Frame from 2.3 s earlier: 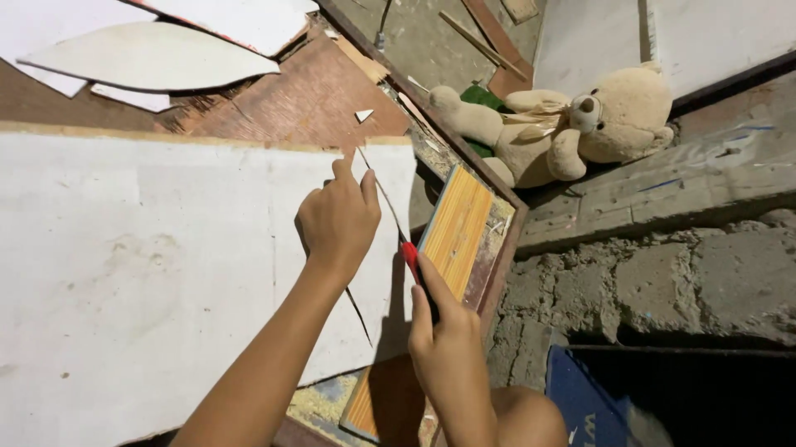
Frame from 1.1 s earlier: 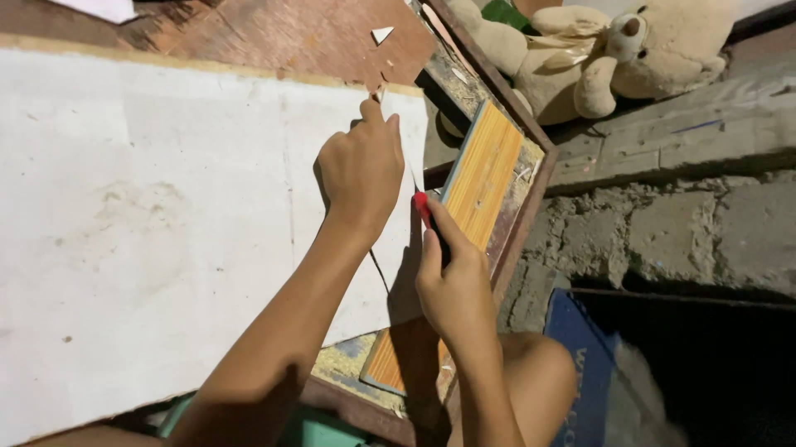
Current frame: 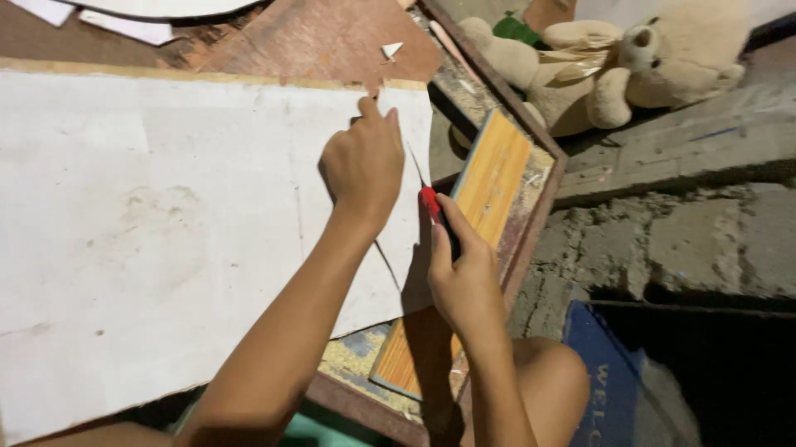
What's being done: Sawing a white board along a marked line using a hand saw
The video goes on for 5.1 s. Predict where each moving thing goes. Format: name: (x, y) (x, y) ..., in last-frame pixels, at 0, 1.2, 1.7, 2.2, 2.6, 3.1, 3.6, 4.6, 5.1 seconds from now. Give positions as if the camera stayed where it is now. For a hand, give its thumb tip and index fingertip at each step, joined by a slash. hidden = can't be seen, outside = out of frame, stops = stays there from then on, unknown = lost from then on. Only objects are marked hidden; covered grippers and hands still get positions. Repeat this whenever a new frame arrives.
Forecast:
hand saw with red and black handle: (430, 202) (480, 297) (483, 297) (429, 215) (422, 217) (420, 214) (492, 338) (440, 251) (424, 237)
left hand: (391, 112)/(368, 120) (393, 123)/(367, 126) (392, 127)/(368, 130) (389, 126)/(366, 126) (389, 135)/(367, 132) (371, 129)/(346, 131) (373, 124)/(346, 132) (373, 121)/(347, 128) (382, 129)/(345, 135)
right hand: (437, 233)/(434, 202) (501, 355)/(498, 304) (508, 346)/(504, 296) (434, 248)/(433, 211) (429, 243)/(432, 210) (430, 258)/(429, 216) (515, 400)/(513, 344) (452, 288)/(450, 245) (435, 274)/(437, 236)

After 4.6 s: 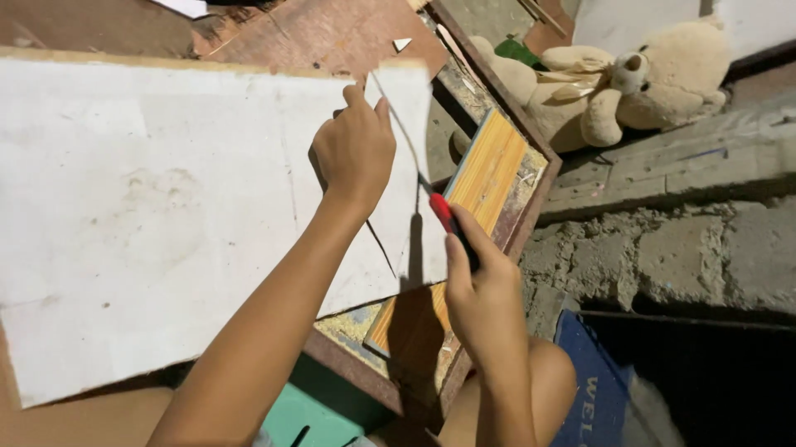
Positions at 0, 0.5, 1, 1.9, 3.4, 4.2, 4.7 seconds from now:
hand saw with red and black handle: (440, 209) (426, 201) (467, 263) (425, 197) (438, 218) (447, 226) (446, 226)
left hand: (385, 100)/(362, 106) (394, 108)/(359, 112) (386, 105)/(356, 103) (390, 112)/(361, 112) (387, 111)/(358, 105) (397, 117)/(375, 88) (390, 109)/(364, 80)
right hand: (450, 240)/(450, 205) (434, 234)/(438, 202) (480, 311)/(479, 266) (433, 221)/(434, 190) (443, 243)/(439, 210) (477, 323)/(491, 279) (450, 321)/(474, 277)

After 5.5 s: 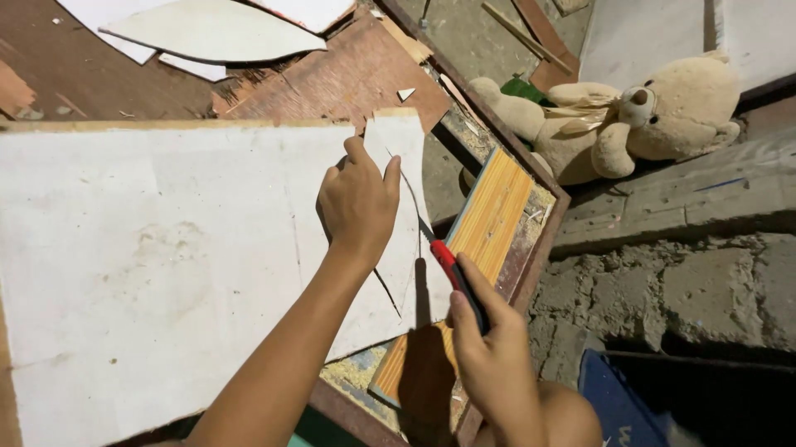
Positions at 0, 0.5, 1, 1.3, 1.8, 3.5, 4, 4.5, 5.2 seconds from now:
hand saw with red and black handle: (443, 255) (434, 244) (475, 337) (445, 293) (418, 238) (490, 360) (458, 294) (418, 233) (426, 240)
right hand: (457, 297)/(457, 257) (447, 284)/(448, 249) (498, 399)/(495, 343) (459, 344)/(460, 298) (421, 266)/(420, 231) (513, 435)/(517, 390) (480, 337)/(477, 300) (428, 262)/(429, 229) (432, 281)/(440, 243)

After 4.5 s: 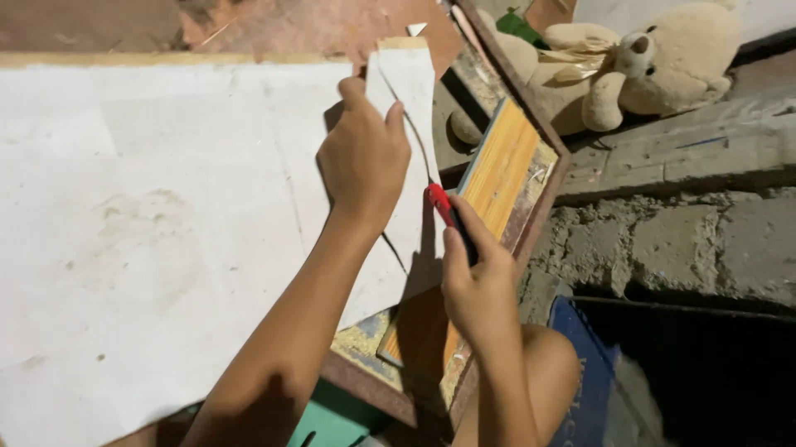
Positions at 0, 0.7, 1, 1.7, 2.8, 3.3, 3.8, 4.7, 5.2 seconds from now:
hand saw with red and black handle: (439, 200) (450, 208) (438, 209) (426, 218) (429, 235) (424, 232) (438, 234) (425, 221) (431, 240)
left hand: (396, 102)/(367, 96) (398, 104)/(365, 94) (403, 115)/(372, 100) (392, 112)/(368, 99) (401, 118)/(380, 110) (409, 117)/(390, 107) (407, 116)/(387, 108) (406, 111)/(390, 104) (414, 125)/(397, 120)
right hand: (450, 232)/(449, 194) (457, 254)/(464, 212) (442, 244)/(447, 209) (405, 263)/(395, 237) (409, 277)/(414, 292) (399, 270)/(408, 286) (419, 268)/(416, 288) (403, 255)/(410, 270) (409, 278)/(413, 288)

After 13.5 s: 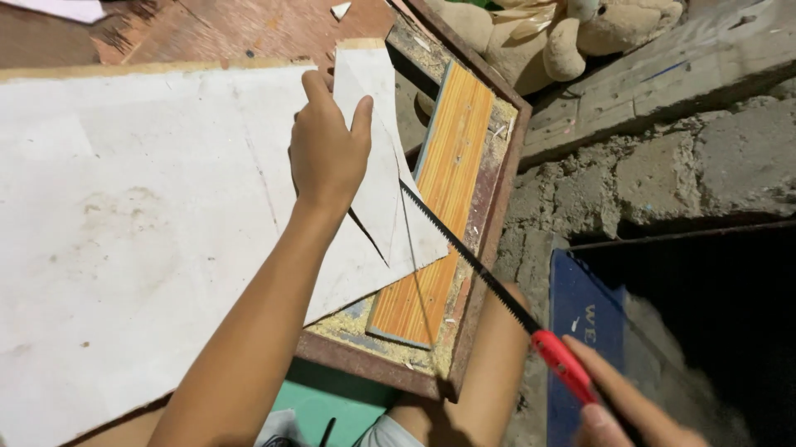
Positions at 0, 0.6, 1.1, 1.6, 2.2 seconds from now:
hand saw with red and black handle: (542, 340) (579, 236) (592, 206) (520, 198) (443, 190)
right hand: (596, 401)/(572, 338) (657, 250)/(592, 223) (652, 207)/(620, 188) unknown

